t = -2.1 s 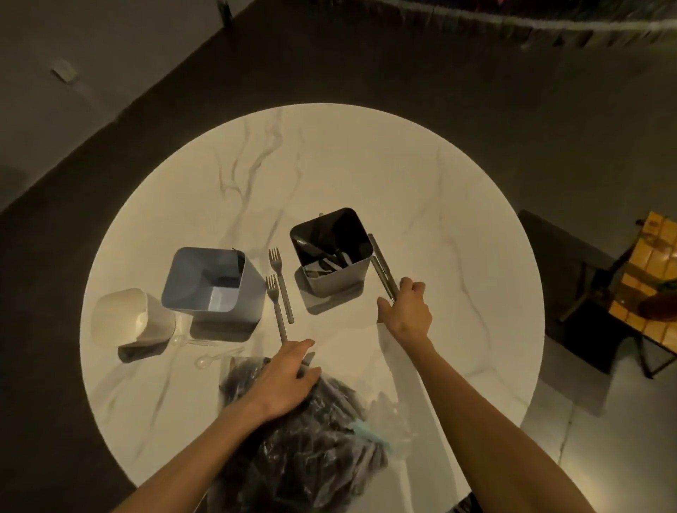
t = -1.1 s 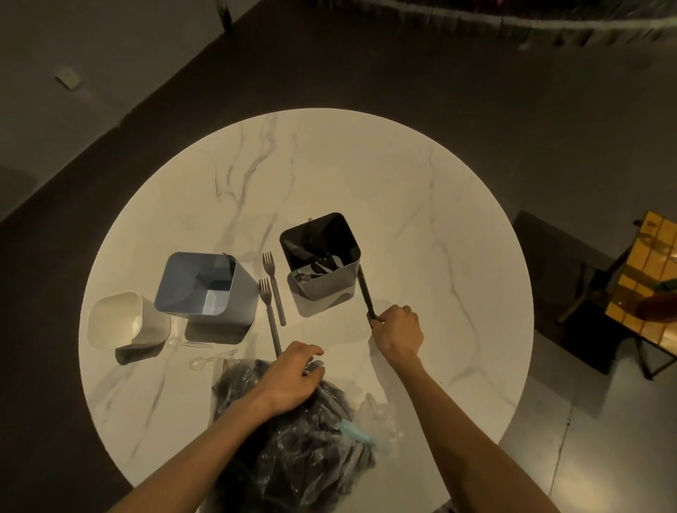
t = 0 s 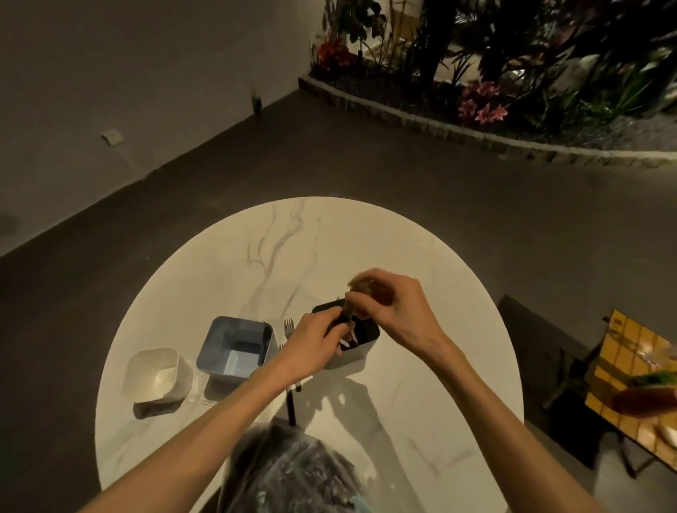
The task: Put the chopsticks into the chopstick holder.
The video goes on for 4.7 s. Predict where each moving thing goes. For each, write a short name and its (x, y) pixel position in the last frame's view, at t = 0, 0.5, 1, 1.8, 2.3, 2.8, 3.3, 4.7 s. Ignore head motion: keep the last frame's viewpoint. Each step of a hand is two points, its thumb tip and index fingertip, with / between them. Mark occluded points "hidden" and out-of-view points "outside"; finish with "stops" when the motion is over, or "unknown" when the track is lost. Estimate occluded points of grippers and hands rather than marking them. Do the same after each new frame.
slim dark utensils: (350, 312) (338, 315) (318, 331) (316, 308) stops
pair of dark forks: (291, 381) (291, 381) (291, 381) (291, 381) (292, 360) (289, 358) (303, 362) (259, 347)
clear plastic fork: hidden hidden hidden hidden hidden (265, 393) (285, 378) (198, 357)
left hand: (345, 323)/(354, 324) (303, 358)/(311, 358) (321, 354)/(322, 351) (293, 399)/(294, 403) (297, 393)/(292, 394) (279, 406)/(281, 413) (285, 386)/(289, 391) (189, 358)/(199, 355)
right hand: (351, 292)/(351, 283) (352, 313)/(349, 315) (327, 333)/(335, 324) (336, 321)/(331, 324) (294, 375)/(292, 380) (289, 380)/(299, 374) (293, 378)/(297, 394) (260, 335)/(259, 323)

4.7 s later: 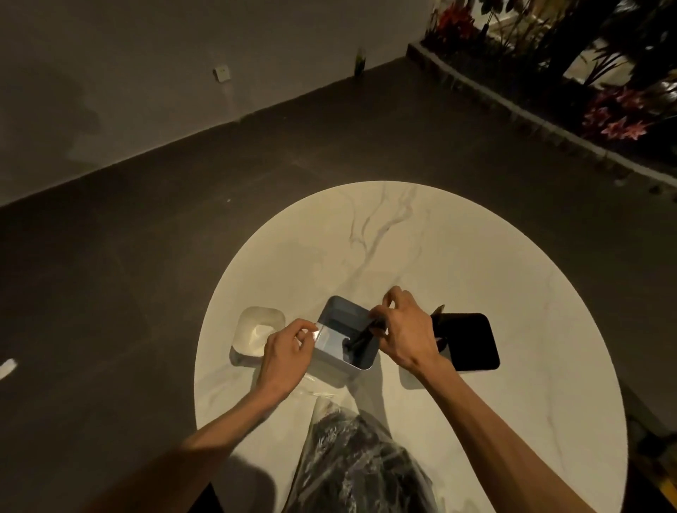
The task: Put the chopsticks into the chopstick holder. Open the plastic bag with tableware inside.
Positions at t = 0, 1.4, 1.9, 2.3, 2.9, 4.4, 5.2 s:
clear plastic spoons: (315, 391) (287, 373) (280, 370) (273, 345) (253, 327) (262, 378) hidden
plastic bag of tableware: (358, 465) (358, 465) (358, 465) (358, 465) (358, 465) (358, 465) (350, 494)
left hand: (306, 333)/(315, 333) (265, 404)/(274, 398) (269, 374)/(281, 371) (256, 347)/(265, 363) (235, 327)/(244, 319) (347, 419)/(361, 409) outside/(432, 502)
right hand: (374, 329)/(374, 316) (289, 381)/(291, 383) (274, 377)/(282, 350) (268, 339)/(271, 335) (266, 308)/(263, 308) (405, 410)/(399, 404) (447, 480)/(443, 470)

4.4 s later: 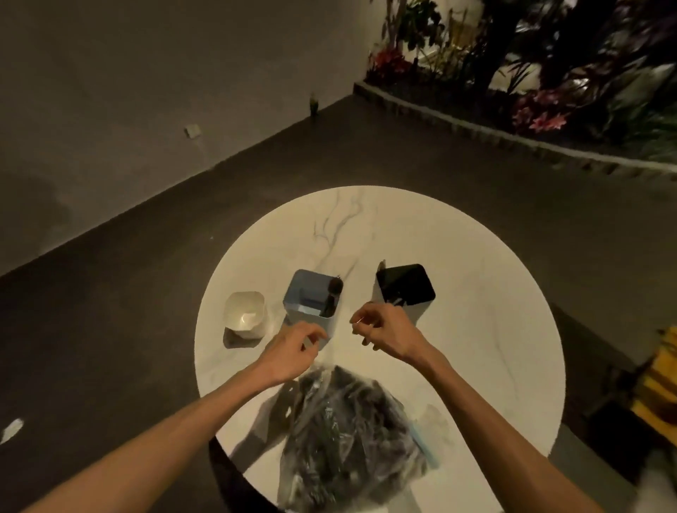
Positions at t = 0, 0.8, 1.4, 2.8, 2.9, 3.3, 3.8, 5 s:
plastic bag of tableware: (349, 439) (346, 446) (353, 441) (352, 434) (351, 438) (356, 446) (360, 429) (350, 453)
light blue bag clip: (422, 444) (424, 450) (401, 464) (408, 439) (409, 441) (426, 456) (474, 453) (472, 425)
left hand: (315, 342)/(326, 336) (426, 417)/(404, 419) (403, 430)/(399, 432) (410, 408)/(403, 419) (406, 407)/(401, 421) (418, 419)/(415, 418) (403, 419)/(402, 403) (410, 504)/(384, 412)
right hand: (356, 324)/(353, 324) (415, 402)/(413, 397) (405, 434)/(402, 422) (405, 437)/(405, 428) (406, 450)/(405, 430) (430, 428)/(427, 417) (491, 422)/(480, 414) (409, 459)/(425, 427)

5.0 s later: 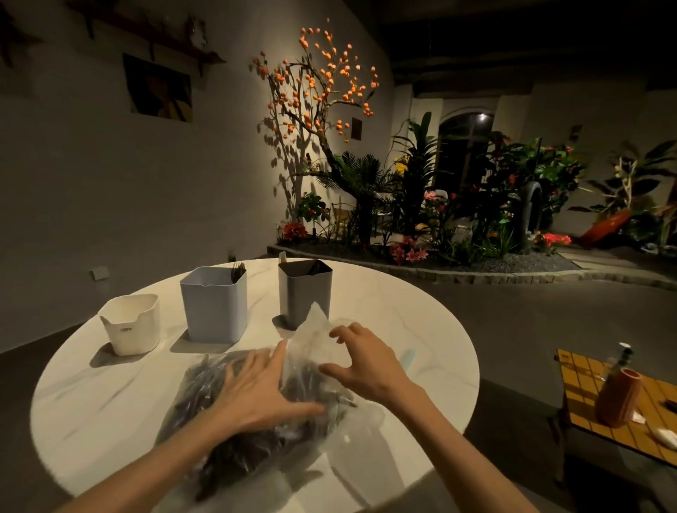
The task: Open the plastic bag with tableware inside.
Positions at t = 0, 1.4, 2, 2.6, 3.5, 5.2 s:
plastic bag of tableware: (254, 423) (219, 399) (207, 406) (178, 413) (175, 415) (185, 415)
bunch of dark forks: hidden hidden hidden hidden (222, 389) (306, 319)
left hand: (327, 406)/(287, 339) (299, 346)/(287, 299) (285, 384)/(291, 353) (160, 424)/(206, 342) (175, 367)/(195, 285) (281, 365)/(291, 369)
right hand: (317, 361)/(329, 332) (273, 363)/(281, 373) (271, 395)/(271, 361) (225, 428)/(238, 354) (225, 382)/(240, 353) (329, 335)/(322, 340)

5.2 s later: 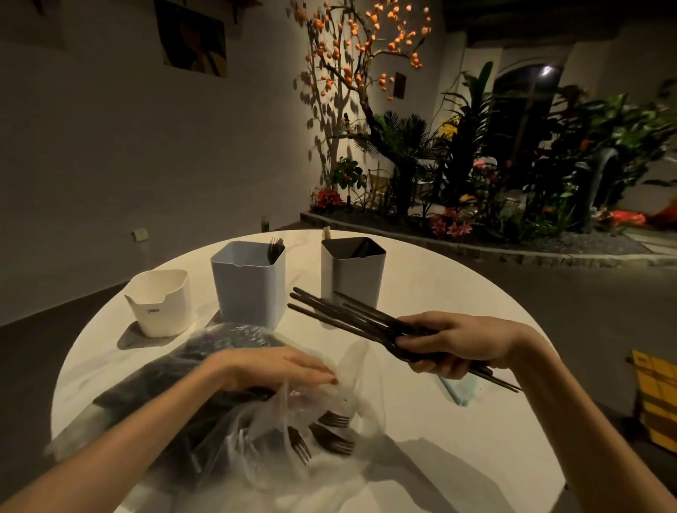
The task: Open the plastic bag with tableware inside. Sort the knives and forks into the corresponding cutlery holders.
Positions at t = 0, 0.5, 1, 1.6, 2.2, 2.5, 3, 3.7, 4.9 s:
plastic bag of tableware: (217, 423) (212, 389) stops
bunch of dark forks: (365, 323) (295, 299) (292, 304) (273, 311) (276, 315) (271, 313) (272, 310) (274, 302) (266, 287)
bunch of dark knives: (434, 349) (342, 335) (340, 347) (334, 343) (333, 339) (329, 329) (325, 297) (346, 306) (370, 356)
right hand: (395, 346)/(387, 352) (317, 313)/(308, 311) (316, 323)/(304, 317) (311, 333)/(310, 314) (343, 302)/(339, 304) (337, 330)/(337, 330) (342, 296)/(338, 301) (337, 298)/(323, 291) (365, 283)/(357, 296)

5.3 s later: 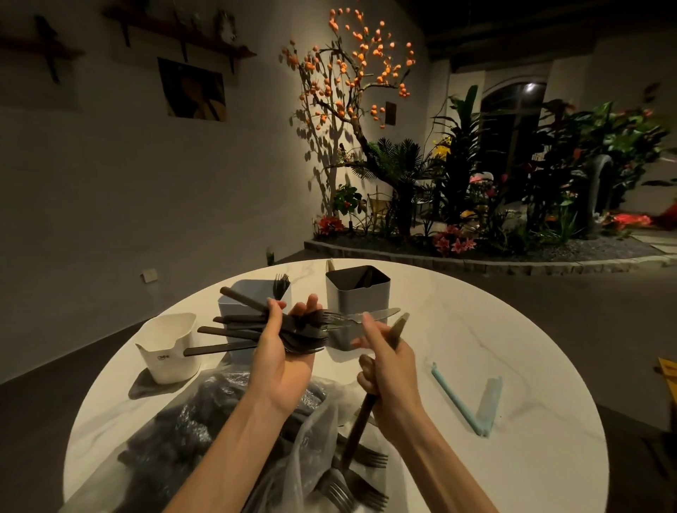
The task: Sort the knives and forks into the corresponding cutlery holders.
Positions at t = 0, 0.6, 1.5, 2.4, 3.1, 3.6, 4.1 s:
bunch of dark forks: (270, 328) (292, 347) (316, 361) (324, 387) (320, 295) (371, 345) (352, 323)
bunch of dark knives: (373, 389) (417, 340) (417, 337) (390, 341) (421, 351) (386, 316) (437, 321)
left hand: (282, 299)/(301, 298) (325, 336)/(336, 342) (347, 351)/(358, 364) (363, 355)/(371, 386) (338, 277)/(346, 299) (381, 331)/(391, 344) (367, 319)/(368, 327)
right hand: (363, 317)/(354, 331) (403, 294)/(385, 310) (388, 306)/(393, 335) (352, 326)/(362, 349) (384, 322)/(385, 339) (369, 311)/(375, 319) (432, 287)/(415, 299)

